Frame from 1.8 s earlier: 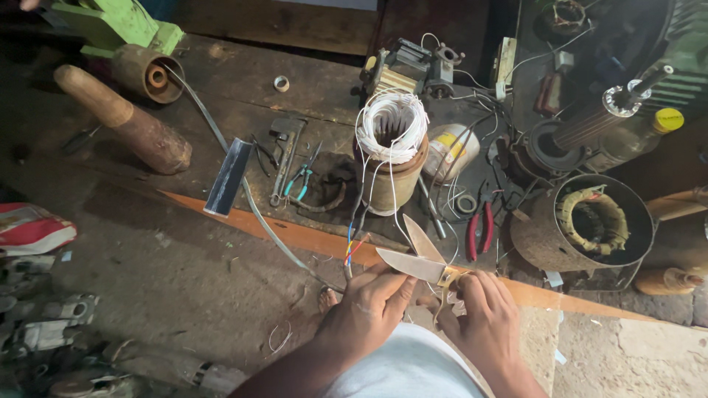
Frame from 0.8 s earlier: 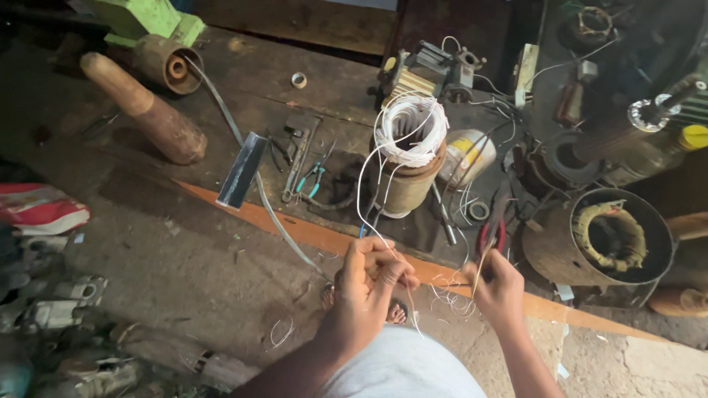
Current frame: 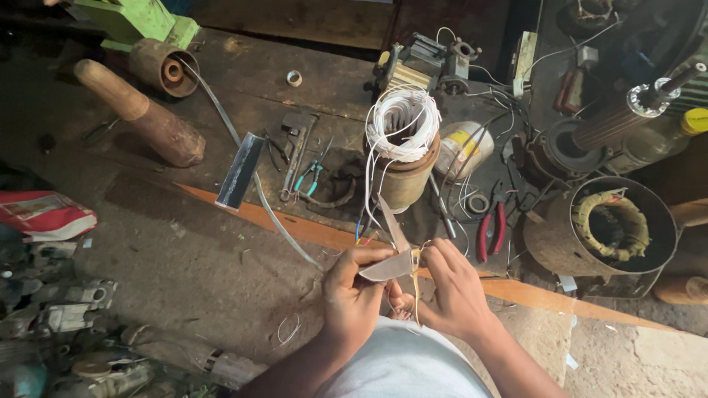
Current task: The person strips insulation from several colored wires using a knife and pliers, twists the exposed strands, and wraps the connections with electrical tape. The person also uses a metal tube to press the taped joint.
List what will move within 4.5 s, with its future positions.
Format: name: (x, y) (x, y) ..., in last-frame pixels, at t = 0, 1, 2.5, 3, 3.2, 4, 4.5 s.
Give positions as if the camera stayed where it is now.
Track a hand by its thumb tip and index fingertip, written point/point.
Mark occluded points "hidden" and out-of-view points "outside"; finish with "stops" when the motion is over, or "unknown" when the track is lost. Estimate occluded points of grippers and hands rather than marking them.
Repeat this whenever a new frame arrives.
brass-handled scissors: (407, 261) (497, 213) (459, 192) stops
white stator lead wire: (368, 210) (368, 209) (364, 209) (352, 227) (357, 224) (351, 223) (349, 224)
grey cable with colored wires: (265, 206) (265, 206) (218, 186) (220, 186) (217, 184) stops
left hand: (390, 268)/(387, 256) (398, 258)/(401, 242) (321, 302)/(310, 299) (342, 254)/(344, 251) (343, 246)/(339, 243) (346, 264)/(349, 261) (349, 264)/(337, 254)
right hand: (394, 300)/(421, 263) (486, 227)/(471, 234) (372, 254)/(367, 222) (375, 276)/(370, 274) (365, 280)/(362, 269) (373, 275)/(370, 266) (370, 279)/(369, 276)

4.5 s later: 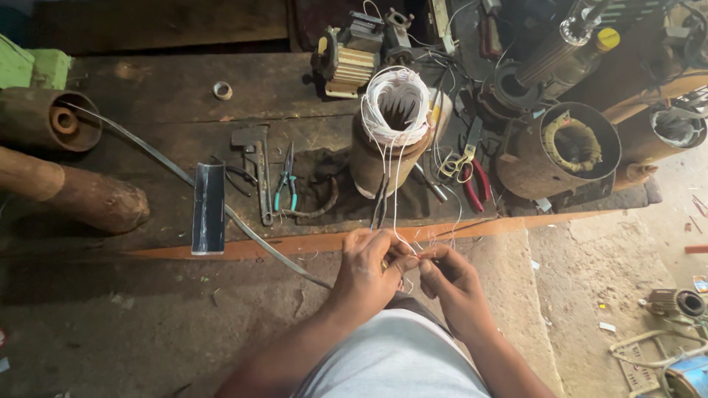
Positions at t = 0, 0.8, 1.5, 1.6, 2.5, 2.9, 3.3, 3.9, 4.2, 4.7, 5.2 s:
white stator lead wire: (395, 221) (393, 222) (412, 220) (414, 220) (414, 222) (416, 224) (416, 222) (430, 221) (432, 221) (428, 221) (423, 221)
left hand: (415, 259)/(402, 255) (407, 263)/(408, 257) (412, 260)/(410, 257) (416, 264)/(413, 259) (420, 264)/(416, 263) (424, 273)/(419, 264) (423, 272)/(421, 264) (432, 271)/(429, 263) (436, 273)/(433, 262) (435, 275)/(431, 268) (432, 269)/(427, 264)
right hand: (424, 266)/(419, 263) (423, 271)/(419, 264) (434, 288)/(419, 269) (435, 264)/(426, 247) (438, 293)/(435, 282) (435, 297)/(435, 286) (437, 292)/(433, 280) (438, 288)/(433, 290) (443, 307)/(442, 301) (439, 309)/(434, 294) (438, 308)/(435, 298)

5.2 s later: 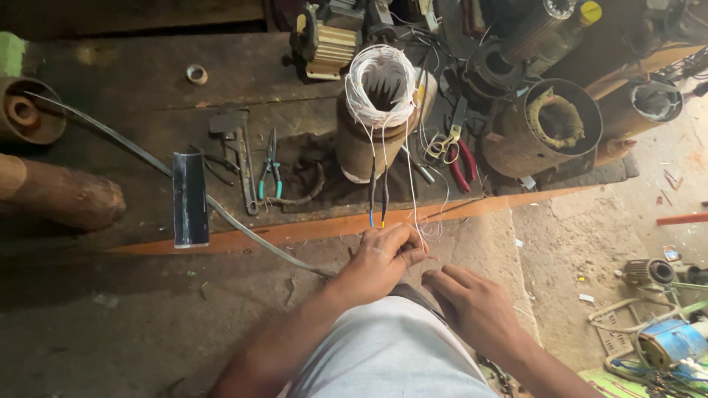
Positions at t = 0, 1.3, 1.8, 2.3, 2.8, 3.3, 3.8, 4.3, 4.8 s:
white stator lead wire: (415, 205) (415, 204) (407, 203) (404, 199) (405, 200) (402, 196) (406, 190) (404, 189) (417, 183)
grey cable with colored wires: (226, 216) (229, 214) (225, 217) (222, 218) (227, 227) (226, 228) (224, 223) (234, 224) (261, 232)
left hand: (424, 253)/(419, 249) (426, 250)/(420, 246) (422, 250)/(416, 245) (418, 249)/(414, 242) (422, 256)/(413, 253) (420, 247)/(412, 240) (422, 243)/(418, 234) (424, 237)/(420, 229) (438, 235)/(434, 227)
right hand: (430, 291)/(427, 283) (437, 293)/(432, 287) (423, 290)/(419, 287) (420, 297)/(420, 304) (423, 241)/(419, 240) (427, 231)/(425, 230) (418, 227)/(419, 230) (421, 246)/(413, 246) (458, 230)/(455, 226)

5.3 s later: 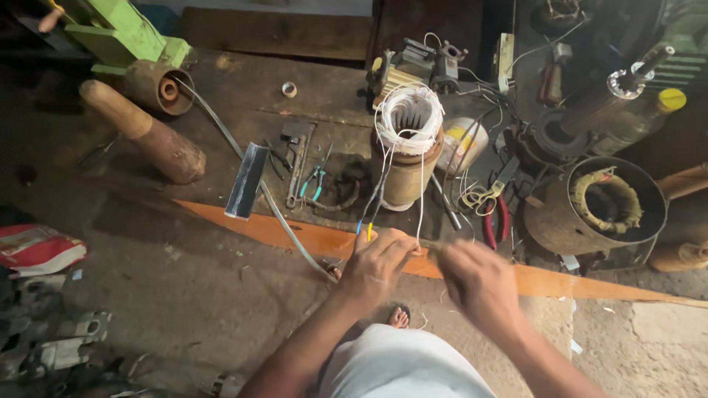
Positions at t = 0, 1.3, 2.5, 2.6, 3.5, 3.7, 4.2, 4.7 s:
red-handled combination pliers: (497, 216) (497, 216) (509, 201) (509, 205) (540, 231) (525, 233) (517, 224) (504, 229)
teal-handled needle-nose pliers: (316, 175) (316, 175) (325, 166) (329, 169) (276, 204) (288, 250) (316, 270) (352, 293)
white stator lead wire: (420, 212) (396, 211) (403, 219) stops
grey cable with colored wires: (272, 205) (268, 191) (315, 176) stops
left hand: (411, 260)/(415, 248) (397, 243)/(398, 241) (334, 178)/(323, 170) (332, 178)/(323, 170) (287, 204)/(281, 206) (299, 253)/(293, 254) (327, 276)/(330, 284) (355, 302)/(351, 309)
right hand: (441, 266)/(437, 256) (419, 273)/(422, 259) (493, 224)/(503, 213) (493, 214)/(509, 212) (526, 226)/(525, 218) (523, 223)/(521, 213) (511, 212)/(507, 212) (490, 240)/(497, 241)

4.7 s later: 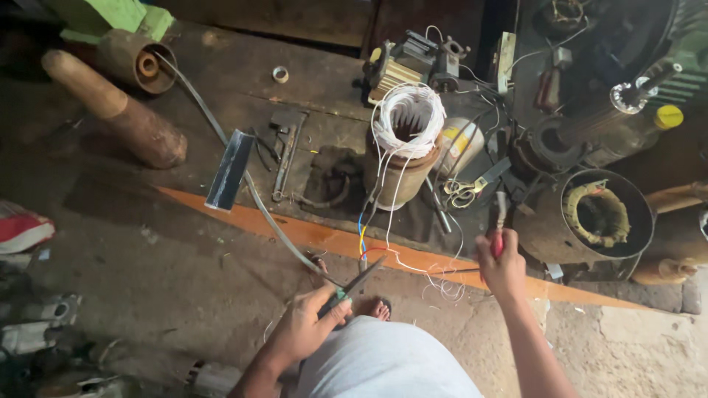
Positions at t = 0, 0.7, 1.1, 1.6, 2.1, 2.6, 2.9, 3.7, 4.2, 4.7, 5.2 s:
red-handled combination pliers: (498, 234) (441, 281) (430, 281) (434, 286) (437, 285) (434, 282) (442, 307) (438, 285) (444, 316) (437, 302) (432, 296)
white stator lead wire: (389, 221) (384, 220) (382, 222) (391, 227) (396, 226) (401, 225) (406, 226) (395, 228) (407, 231) (400, 230) (395, 224)
grey cable with colored wires: (261, 207) (252, 215) (253, 215) (250, 222) (251, 219) (251, 222) (251, 220) (253, 221) (254, 226) (254, 224) (256, 220)
right hand: (483, 244)/(489, 246) (440, 302)/(449, 288) (440, 299)/(451, 285) (452, 308)/(455, 290) (444, 305)/(454, 288) (447, 311)/(445, 272) (444, 339)/(441, 322) (447, 317)/(448, 298) (442, 316)/(447, 322) (439, 322)/(456, 313) (439, 320)/(442, 284)

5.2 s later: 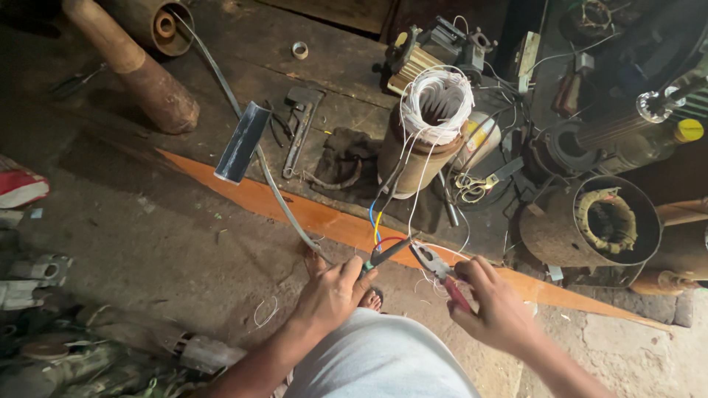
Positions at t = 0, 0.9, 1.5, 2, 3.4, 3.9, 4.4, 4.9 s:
red-handled combination pliers: (447, 280) (460, 279) (456, 271) (460, 297) (485, 209) (495, 219) stops
teal-handled needle-nose pliers: (372, 263) (373, 264) (372, 258) (373, 261) (393, 270) (486, 270) (480, 281) (469, 276)
left hand: (372, 274)/(355, 277) (374, 274)/(354, 279) (374, 268)/(354, 267) (375, 272)/(353, 273) (392, 281)/(377, 280) (384, 245)/(408, 221) (415, 247)/(423, 240) (417, 248)/(426, 234)
right hand: (452, 304)/(457, 269) (464, 309)/(471, 292) (458, 297)/(465, 285) (456, 325)/(467, 314) (473, 224)/(486, 217) (487, 269)/(484, 250) (455, 307)/(476, 272) (462, 293)/(455, 257)

